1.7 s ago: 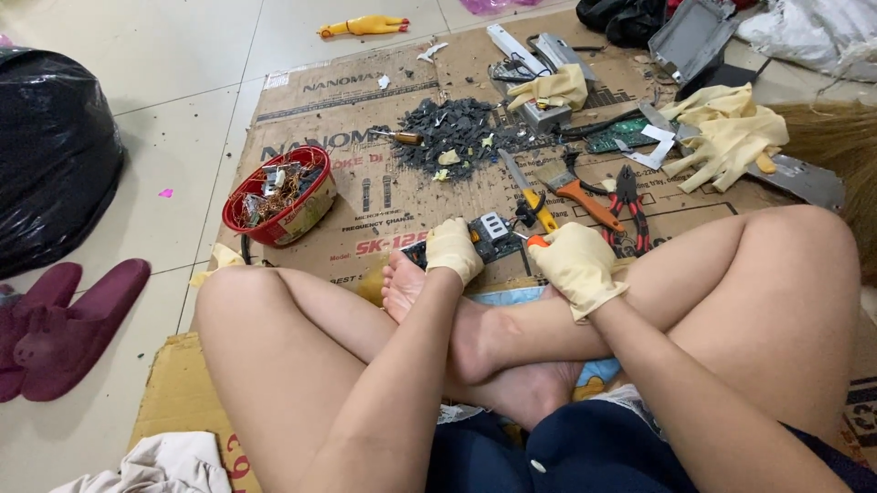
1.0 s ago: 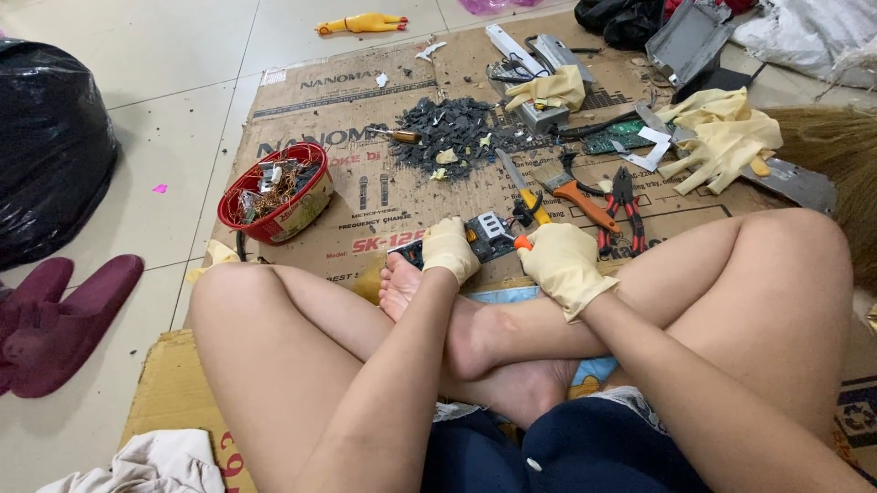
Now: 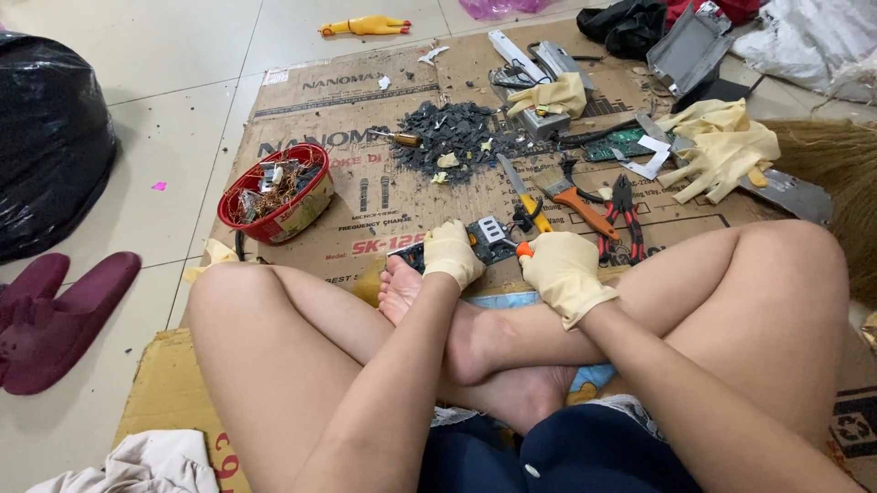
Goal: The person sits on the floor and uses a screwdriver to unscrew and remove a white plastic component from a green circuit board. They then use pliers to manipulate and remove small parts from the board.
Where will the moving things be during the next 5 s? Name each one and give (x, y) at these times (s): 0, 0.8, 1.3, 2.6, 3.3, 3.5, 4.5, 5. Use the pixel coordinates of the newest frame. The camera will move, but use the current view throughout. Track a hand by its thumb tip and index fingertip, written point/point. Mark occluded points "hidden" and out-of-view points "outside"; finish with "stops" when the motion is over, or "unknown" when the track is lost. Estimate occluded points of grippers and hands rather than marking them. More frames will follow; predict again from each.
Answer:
orange and blue screwdriver: (525, 249) (527, 255) (538, 245) (540, 243) (545, 242) (543, 243) (532, 255) (530, 263)
green circuit board with white slotted component: (459, 248) (446, 254) (456, 251) (455, 250) (475, 258) (454, 250) stops
left hand: (472, 263)/(457, 235) (493, 264)/(493, 243) (504, 243)/(507, 246) (510, 240)/(510, 243) (488, 213)/(501, 177) (494, 261)/(519, 230) (489, 281)/(468, 231) (486, 291)/(469, 232)
right hand: (521, 255)/(528, 256) (528, 258)/(537, 266) (534, 246)/(538, 257) (540, 244)/(542, 248) (539, 245)/(547, 246) (539, 245)/(547, 246) (534, 263)/(534, 265) (531, 266)/(534, 265)

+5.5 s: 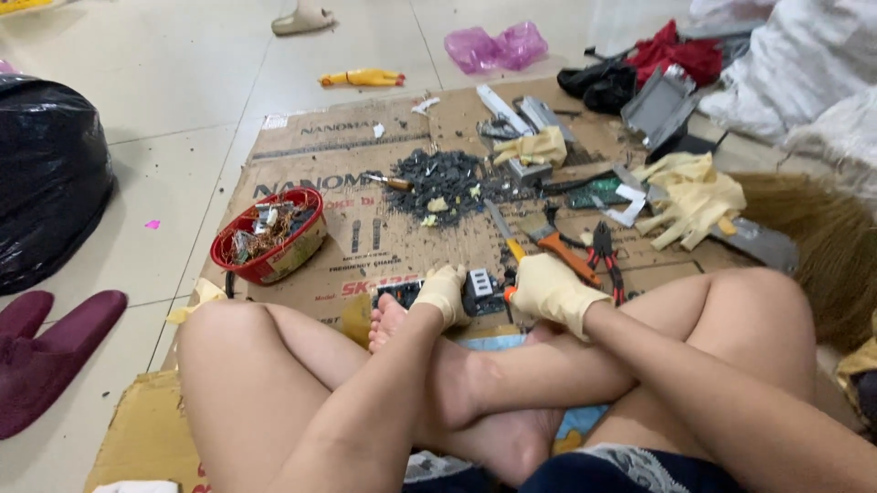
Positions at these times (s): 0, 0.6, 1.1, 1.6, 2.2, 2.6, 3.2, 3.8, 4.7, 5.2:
orange and blue screwdriver: (510, 293) (505, 286) (505, 299) (498, 284) (513, 286) (523, 296) (522, 294) (520, 270) (504, 276) (506, 265)
left hand: (468, 325)/(458, 267) (465, 327)/(458, 269) (462, 326)/(456, 270) (467, 324)/(465, 282) (474, 316)/(463, 276) (479, 319)/(487, 304) (502, 293)/(490, 286) (455, 165)/(491, 167) (430, 205)/(404, 201) (464, 193)/(451, 201)
right hand: (516, 294)/(520, 294) (503, 293)/(512, 276) (504, 301)/(513, 305) (476, 284)/(488, 278) (504, 281)/(522, 284) (524, 282)/(539, 294) (522, 284)/(536, 297) (491, 282)/(499, 255) (476, 290)/(477, 293) (472, 261)/(493, 282)

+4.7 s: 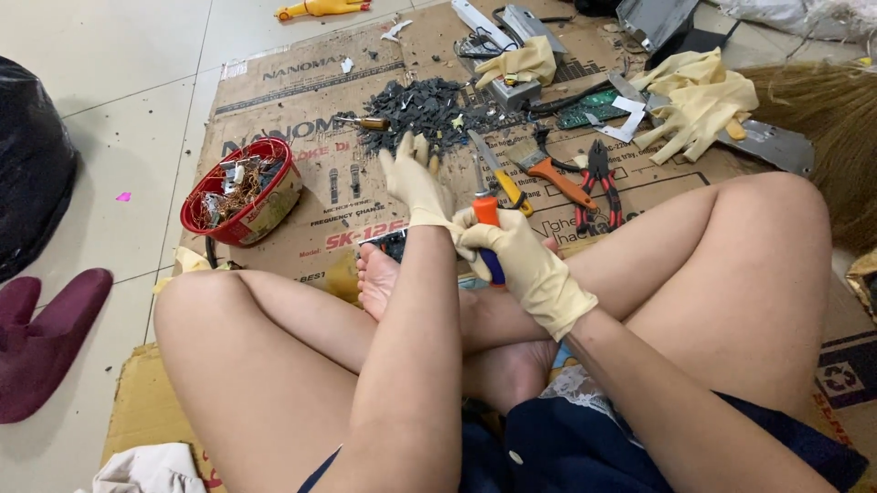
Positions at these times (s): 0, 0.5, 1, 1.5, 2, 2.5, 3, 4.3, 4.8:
orange and blue screwdriver: (486, 216) (494, 204) (471, 237) (474, 231) (491, 231) (504, 228) (500, 234) (500, 244) (500, 248)
green circuit board with white slotted component: (400, 245) (400, 245) (400, 245) (400, 245) (400, 245) (418, 243) (419, 241) (436, 244) (439, 244)
left hand: (408, 143)/(380, 143) (442, 125)/(430, 137) (485, 143)/(439, 137) (367, 116)/(421, 97) (458, 143)/(467, 163) (465, 269)/(433, 224) (464, 264)/(437, 213) (460, 273)/(447, 226) (458, 272)/(446, 233)
right hand: (457, 235)/(458, 239) (456, 203)/(481, 223) (457, 221)/(474, 236) (441, 218)/(455, 248) (458, 232)/(464, 243) (501, 245)/(503, 243) (500, 243)/(510, 244) (502, 252)/(511, 247) (504, 255)/(510, 250)

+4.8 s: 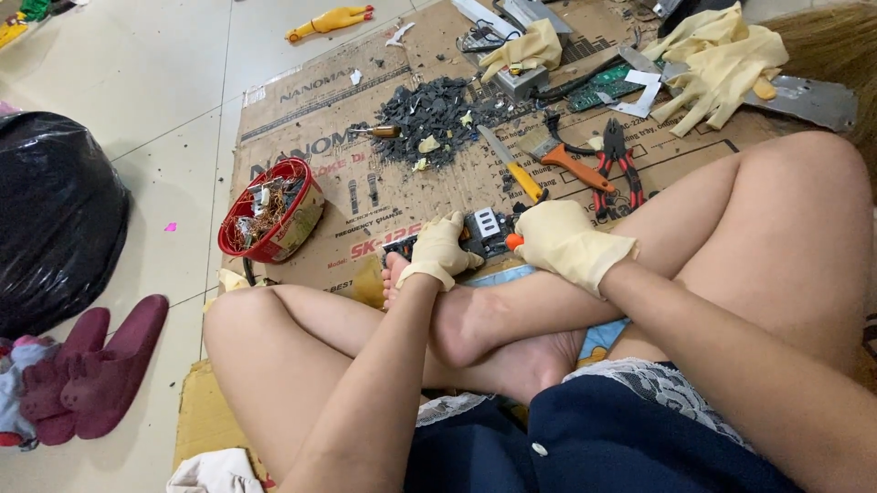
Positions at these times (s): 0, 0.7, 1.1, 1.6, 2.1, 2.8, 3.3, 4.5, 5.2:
green circuit board with white slotted component: (447, 242) (441, 243) (435, 252) (436, 253) (437, 253) (437, 250) (441, 250) (441, 252) (421, 240)
left hand: (475, 268)/(460, 231) (477, 265)/(459, 227) (476, 264)/(462, 225) (481, 269)/(463, 223) (475, 274)/(465, 231) (475, 268)/(464, 222) (474, 269)/(465, 222) (475, 267)/(467, 222) (452, 216)/(435, 186)
right hand: (518, 247)/(524, 242) (511, 244)/(534, 246) (517, 247)/(516, 231) (519, 241)/(512, 223) (525, 227)/(506, 221) (516, 245)/(512, 233) (509, 242)/(510, 226) (513, 236)/(521, 233) (511, 244)/(524, 234)

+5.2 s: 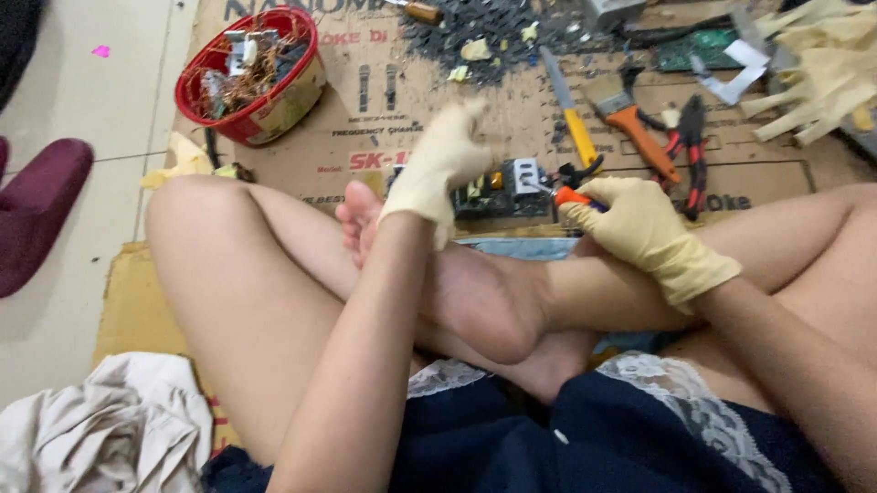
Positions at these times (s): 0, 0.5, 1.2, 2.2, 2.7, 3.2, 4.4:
orange and blue screwdriver: (571, 199) (494, 226) (569, 198) (555, 207) (554, 207) (546, 208) (535, 225)
green circuit board with white slotted component: (477, 192) (477, 192) (465, 187) (465, 188) (463, 189) stops
left hand: (500, 157)/(484, 107) (412, 155)/(413, 148) (476, 227)/(473, 177) (479, 229)/(482, 171) (481, 230)/(481, 169) (483, 240)/(479, 173) (486, 235)/(482, 175)
right hand: (559, 211)/(572, 199) (477, 203)/(485, 237) (565, 210)/(562, 189) (556, 219)/(553, 190) (557, 217)/(555, 188) (551, 213)/(555, 192) (549, 233)/(528, 211)

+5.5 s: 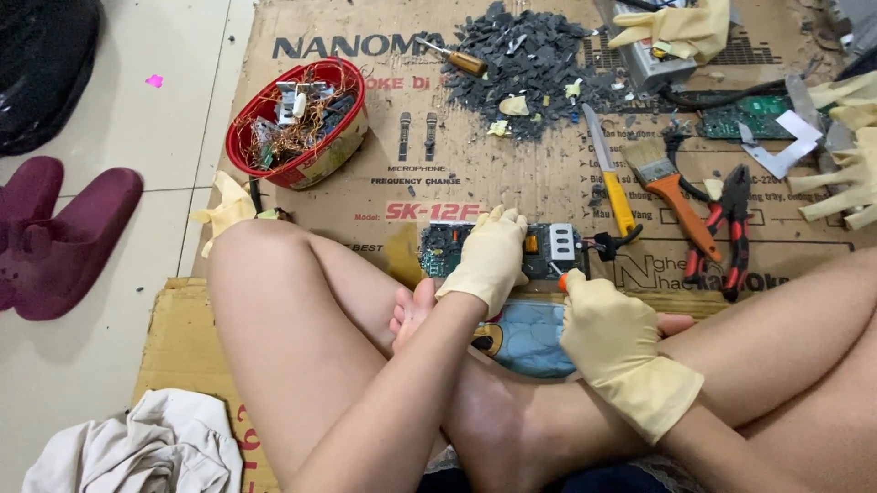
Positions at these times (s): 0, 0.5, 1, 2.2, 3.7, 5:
orange and blue screwdriver: (565, 282) (559, 271) (556, 268) (555, 274) hidden (606, 275)
green circuit board with white slotted component: (499, 251) (499, 250) (498, 248) (502, 246) (470, 242) (501, 245)
left hand: (522, 287)/(523, 221) (520, 287)/(520, 221) (517, 288)/(518, 220) (503, 281)/(510, 213) (503, 268)/(503, 230) (515, 276)/(518, 211)
right hand: (568, 302)/(562, 277) (556, 298)/(552, 282) (548, 275)/(549, 269) (551, 278)/(552, 279) (524, 211)/(518, 210) (609, 283)/(600, 259)

